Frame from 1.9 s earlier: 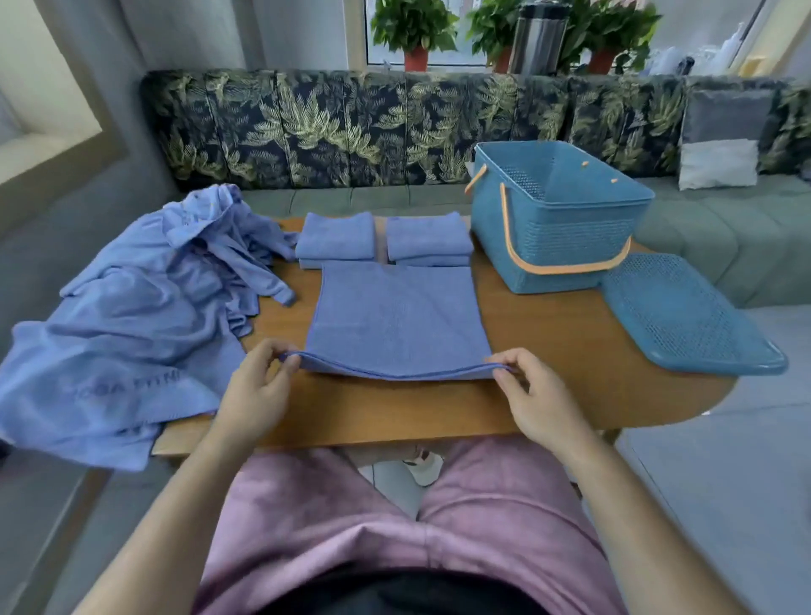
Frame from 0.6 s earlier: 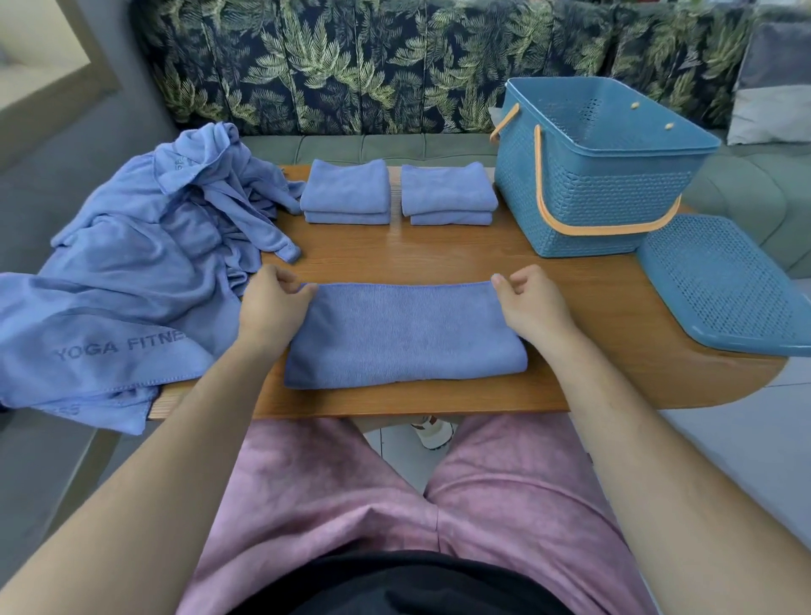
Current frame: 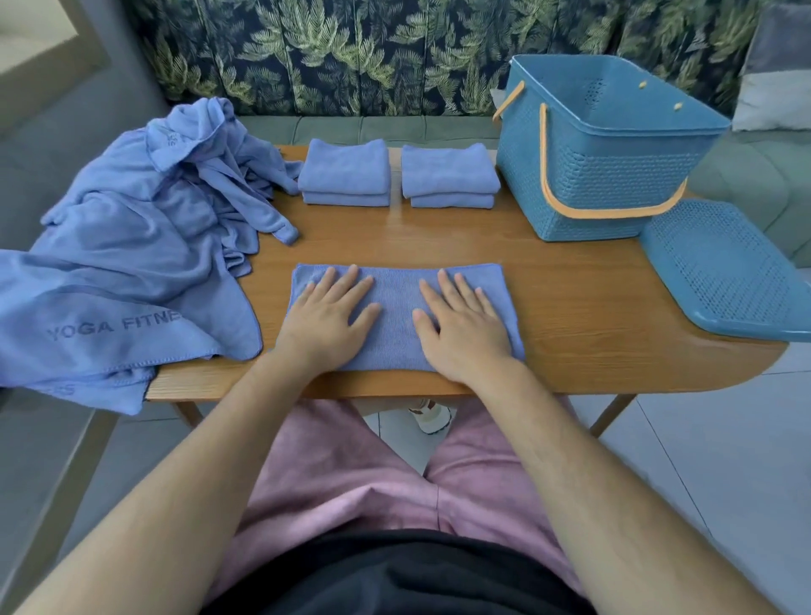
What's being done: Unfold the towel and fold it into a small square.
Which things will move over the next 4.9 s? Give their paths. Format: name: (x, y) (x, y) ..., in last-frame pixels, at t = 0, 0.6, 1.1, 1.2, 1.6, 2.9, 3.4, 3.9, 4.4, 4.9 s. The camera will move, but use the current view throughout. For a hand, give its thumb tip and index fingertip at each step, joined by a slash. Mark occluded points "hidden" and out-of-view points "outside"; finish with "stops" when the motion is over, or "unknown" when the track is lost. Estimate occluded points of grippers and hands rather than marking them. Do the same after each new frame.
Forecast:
blue microfiber towel: (399, 316) (405, 312) (415, 329) (413, 328) (414, 320) (402, 302) (408, 306) (411, 304) (410, 307) (399, 243)
left hand: (375, 304)/(367, 275) (378, 319)/(388, 300) (402, 326)/(401, 332) (397, 325)/(407, 308) (404, 332)/(397, 293) (352, 284)/(369, 285) (363, 299)/(353, 265) (399, 311)/(402, 290) (398, 323)/(371, 297) (359, 253)/(359, 215)
right hand: (420, 312)/(426, 279) (392, 351)/(402, 346) (454, 319)/(446, 315) (426, 332)/(430, 322) (437, 326)/(433, 303) (455, 320)/(457, 304) (464, 302)/(459, 286) (435, 317)/(433, 282) (433, 320)/(443, 291) (427, 268)/(430, 216)

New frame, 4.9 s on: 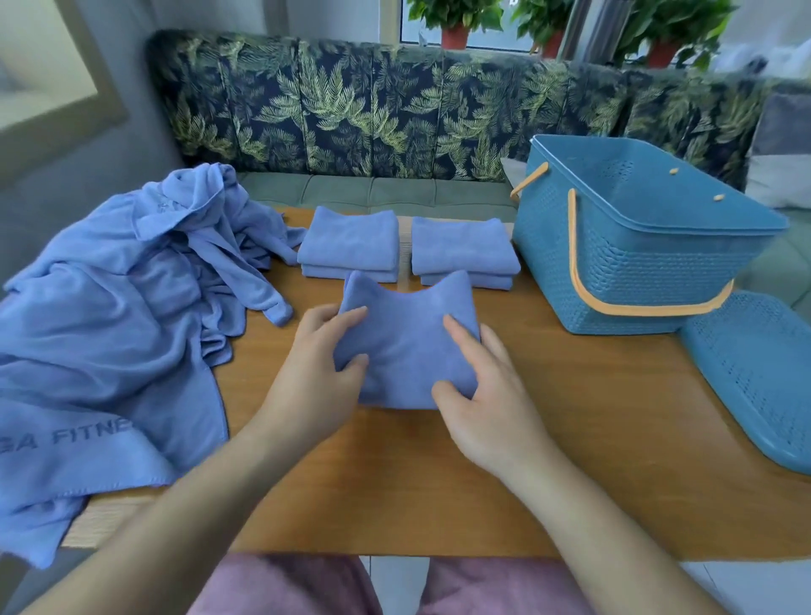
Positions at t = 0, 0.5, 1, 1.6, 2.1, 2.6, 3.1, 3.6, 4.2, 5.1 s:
blue microfiber towel: (407, 344) (357, 225) stops
blue microfiber towel: (207, 222) (207, 222) (207, 222) (212, 227) (243, 270) (335, 400) (374, 426) (397, 380) (389, 416) (391, 394)
left hand: (358, 352)/(362, 306) (322, 233)/(317, 254) (322, 244)/(320, 241) (176, 233)/(168, 215) (276, 346)/(252, 358) (312, 357)/(294, 340) (343, 361)/(319, 374) (327, 265)/(316, 292) (269, 387)/(294, 357) (296, 277)/(285, 293)
right hand: (440, 378)/(445, 313) (377, 253)/(379, 234) (358, 252)/(359, 234) (288, 292)/(283, 262) (263, 263)/(278, 293) (349, 383)/(346, 396) (422, 449)/(432, 459) (515, 381)/(512, 407) (497, 419)/(463, 369) (504, 338)/(481, 301)

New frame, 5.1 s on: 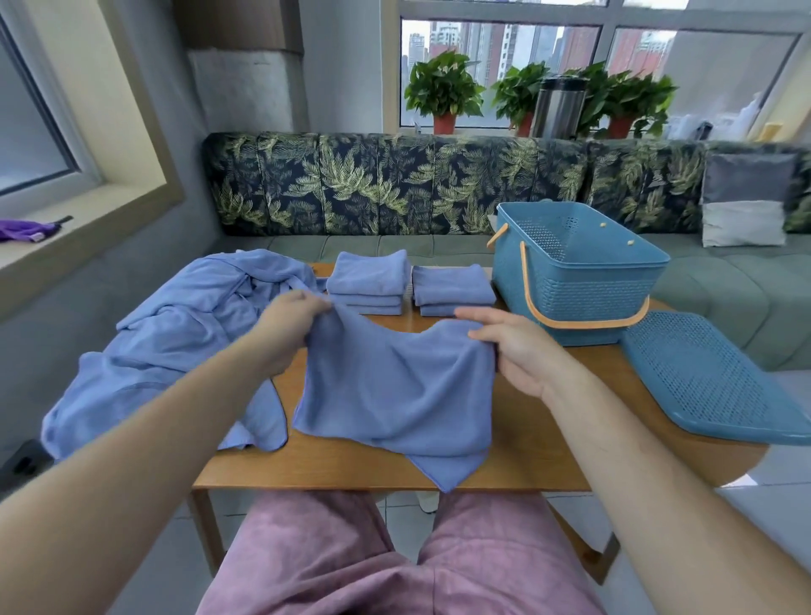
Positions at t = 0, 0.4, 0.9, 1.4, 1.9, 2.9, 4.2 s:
blue microfiber towel: (398, 383) (367, 229) (407, 247) (404, 291) (401, 362) (403, 405) (404, 434)
left hand: (336, 304)/(329, 314) (259, 110)/(255, 121) (258, 123)/(260, 82) (291, 183)/(295, 175) (317, 373)/(307, 376) (399, 441)/(384, 403) (356, 367)/(347, 362)
right hand: (468, 337)/(452, 315) (507, 155)/(494, 142) (545, 130)/(535, 103) (507, 201)/(512, 184) (490, 376)/(487, 373) (424, 443)/(434, 408) (457, 369)/(466, 366)

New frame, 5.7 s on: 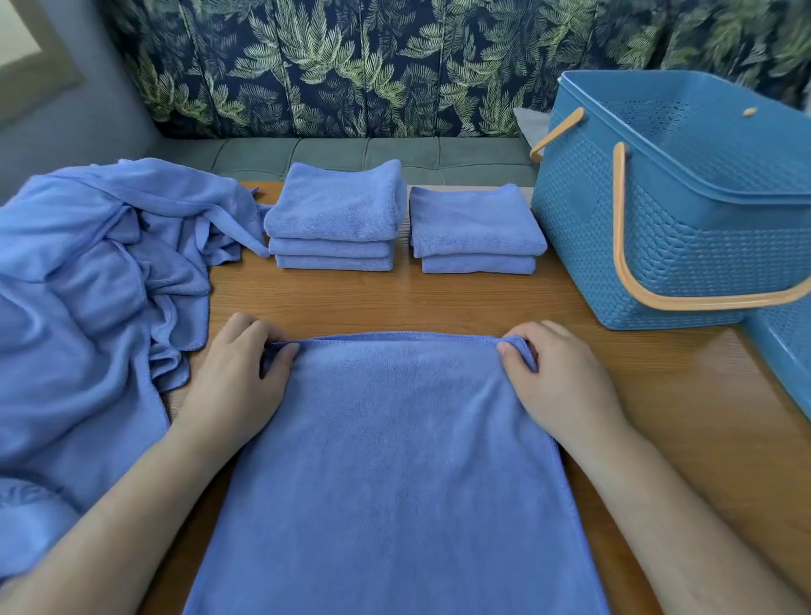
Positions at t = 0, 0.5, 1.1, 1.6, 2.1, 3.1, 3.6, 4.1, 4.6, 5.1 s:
blue microfiber towel: (399, 472) (400, 473) (397, 486) (356, 190) (375, 430) (407, 438) (399, 435) (415, 442) (408, 453) (409, 462)
left hand: (289, 348)/(284, 350) (280, 338)/(273, 341) (252, 335)/(258, 343) (69, 17)/(35, 17) (188, 484)/(183, 501) (303, 370)/(287, 333) (323, 413)/(321, 360) (394, 424)/(420, 393) (419, 481)/(410, 400) (421, 589)/(417, 460)
right hand: (506, 344)/(504, 350) (511, 332)/(519, 335) (530, 320)/(528, 319) (652, 20)/(628, 53) (561, 483)/(544, 487) (550, 395)/(551, 363) (481, 432)/(489, 377) (402, 517)/(392, 494) (431, 483)/(432, 414) (426, 519)/(430, 433)

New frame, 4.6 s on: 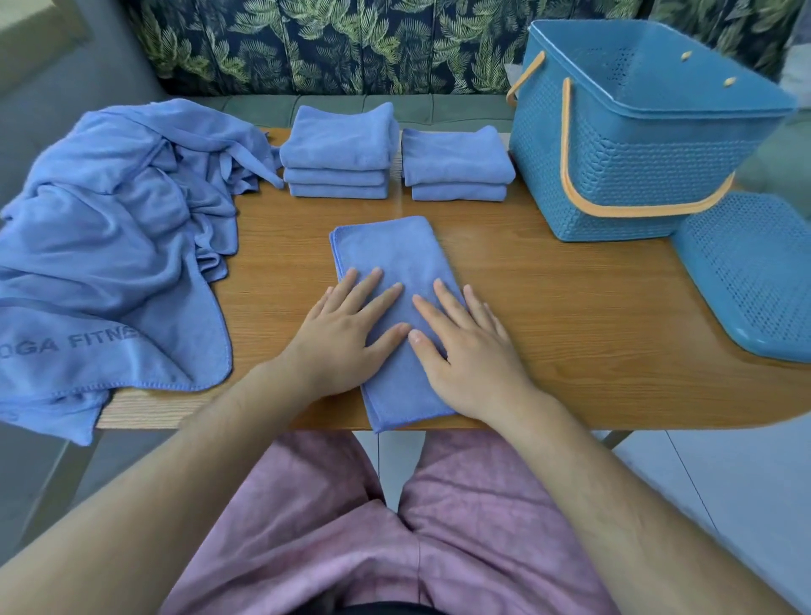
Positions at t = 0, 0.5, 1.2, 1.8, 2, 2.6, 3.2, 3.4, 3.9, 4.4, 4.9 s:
blue microfiber towel: (398, 317) (399, 314) (398, 340) (400, 300) (405, 303) (399, 303) (438, 200) (467, 103) (453, 143) stops
left hand: (405, 329)/(399, 285) (405, 383)/(404, 316) (333, 405)/(362, 392) (370, 260)/(359, 264) (378, 262)/(369, 245) (384, 312)/(364, 284) (418, 215)/(402, 166) (445, 112)/(432, 71) (452, 184)/(451, 158) (442, 170)/(446, 147) (382, 158)/(387, 145)
right hand: (414, 331)/(416, 293) (410, 355)/(414, 303) (451, 399)/(442, 372) (441, 270)/(437, 270) (442, 263)/(438, 251) (413, 310)/(429, 277) (460, 240)/(467, 178) (484, 148)/(485, 104) (472, 178)/(474, 154) (462, 163)/(460, 144) (404, 162)/(398, 145)

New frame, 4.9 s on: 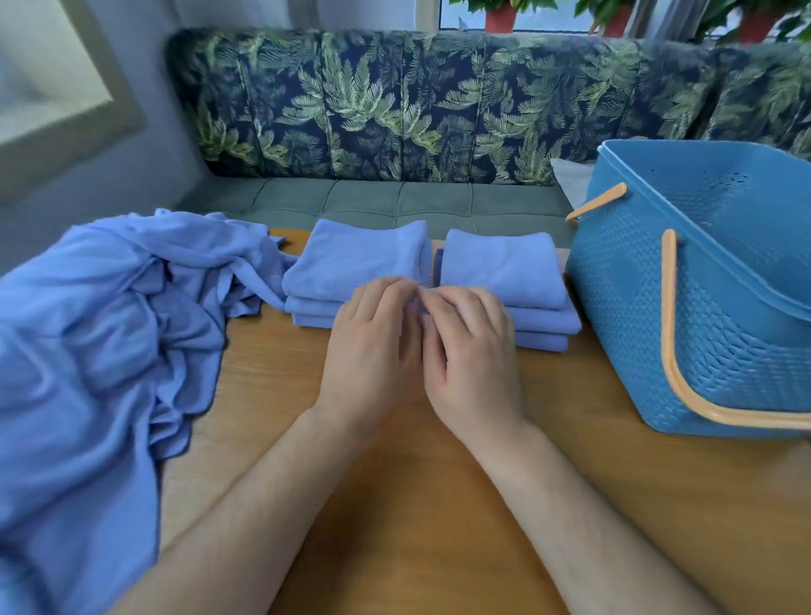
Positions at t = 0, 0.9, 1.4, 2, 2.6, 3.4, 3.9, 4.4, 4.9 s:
blue microfiber towel: (171, 254) (171, 254) (198, 267) (172, 314) (283, 396) (353, 505) (369, 396) (385, 299) (380, 308)
left hand: (406, 308)/(414, 290) (77, 421)/(86, 430) (136, 369)/(121, 335) (208, 425)/(198, 430) (227, 398)/(229, 396) (299, 478)/(297, 494) (105, 362)/(122, 400) unknown
right hand: (434, 316)/(429, 291) (168, 374)/(164, 367) (189, 368)/(190, 341) (208, 318)/(228, 309) (228, 375)/(261, 362) (325, 490)/(340, 522) (497, 403)/(496, 428) unknown

